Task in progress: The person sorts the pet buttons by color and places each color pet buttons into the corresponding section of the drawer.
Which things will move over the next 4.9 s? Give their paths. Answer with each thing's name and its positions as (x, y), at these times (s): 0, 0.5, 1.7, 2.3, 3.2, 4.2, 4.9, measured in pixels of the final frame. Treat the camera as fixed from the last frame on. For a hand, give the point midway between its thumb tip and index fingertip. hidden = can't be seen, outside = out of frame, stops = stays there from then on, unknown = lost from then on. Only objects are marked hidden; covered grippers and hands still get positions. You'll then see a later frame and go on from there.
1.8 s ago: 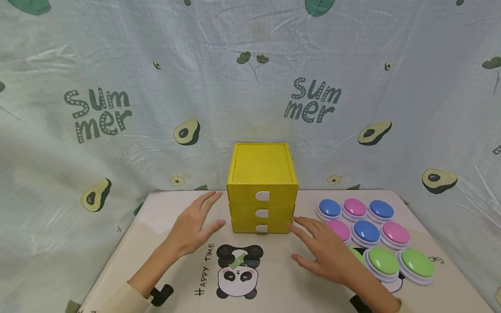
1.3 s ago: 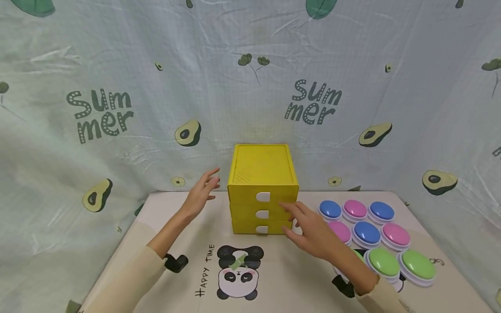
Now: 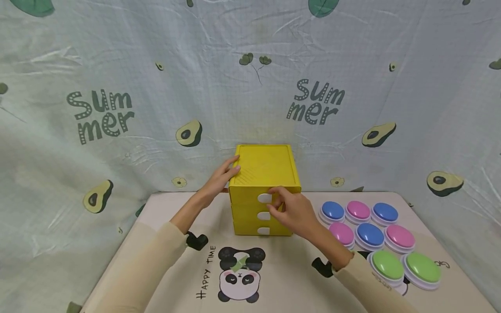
yellow drawer with white handle: (265, 196) (265, 196) (264, 201) (265, 204) (266, 211) (266, 217) (266, 219)
right hand: (264, 202) (265, 200) (266, 208) (267, 217) (266, 231) (266, 245) (266, 250)

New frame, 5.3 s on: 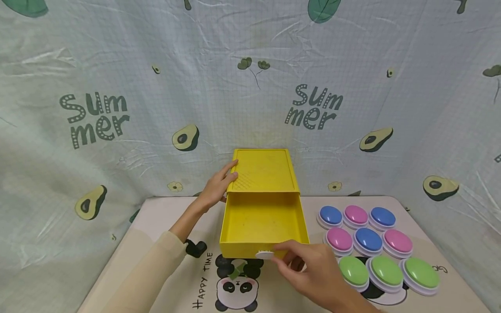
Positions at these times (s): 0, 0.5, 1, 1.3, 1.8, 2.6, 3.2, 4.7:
blue pet button: (330, 217) (330, 217) (330, 217) (330, 217) (330, 217) (330, 217) (330, 214) (329, 188)
right hand: (270, 258) (308, 219) (321, 196) (321, 198) (320, 207) (320, 216) (321, 211) (318, 186)

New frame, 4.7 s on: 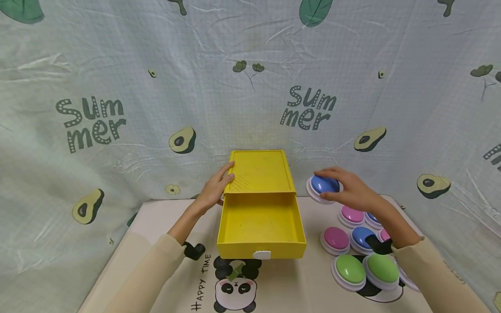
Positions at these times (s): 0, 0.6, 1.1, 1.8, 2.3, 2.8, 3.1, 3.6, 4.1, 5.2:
blue pet button: (323, 187) (293, 190) (258, 204) (246, 219) (244, 225) stops
right hand: (313, 185) (283, 189) (248, 205) (237, 220) (236, 227) (237, 227) unknown

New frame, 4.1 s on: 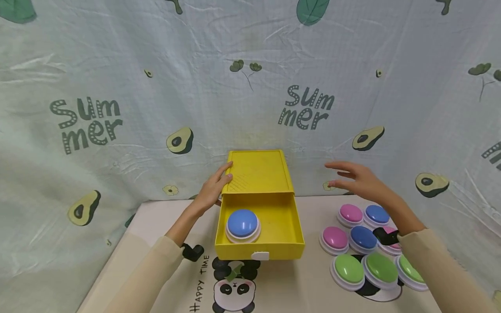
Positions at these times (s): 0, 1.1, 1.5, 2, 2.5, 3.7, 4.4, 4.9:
blue pet button: (377, 216) (377, 216) (376, 215) (378, 202) (368, 188) (309, 185) (279, 205) (275, 212)
right hand: (323, 175) (367, 210) (367, 214) (369, 202) (356, 186) (300, 186) (270, 207) (265, 215)

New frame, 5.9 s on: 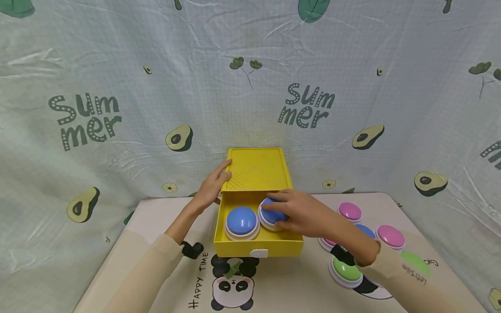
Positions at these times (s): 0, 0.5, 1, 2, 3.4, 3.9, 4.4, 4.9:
blue pet button: (275, 212) (273, 212) (270, 209) (268, 202) stops
blue pet button: (365, 232) (365, 232) (365, 232) (365, 232) (362, 236) (361, 236) (360, 225) (350, 210)
right hand: (264, 218) (266, 215) (268, 213) (305, 188) (352, 236) (351, 235) (351, 224) (341, 209)

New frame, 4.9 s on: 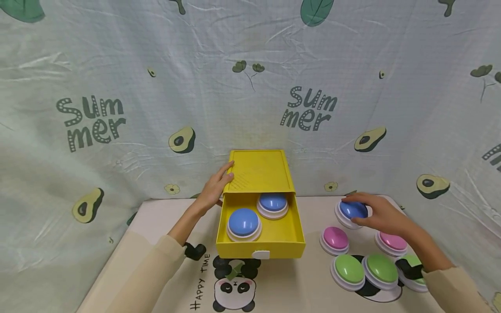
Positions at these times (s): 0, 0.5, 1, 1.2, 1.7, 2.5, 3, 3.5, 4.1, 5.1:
blue pet button: (352, 211) (333, 200) (306, 199) (294, 205) (282, 217) (278, 227) stops
right hand: (343, 211) (323, 201) (297, 201) (285, 205) (269, 218) (266, 231) (265, 232) (268, 233) (270, 231) (271, 240)

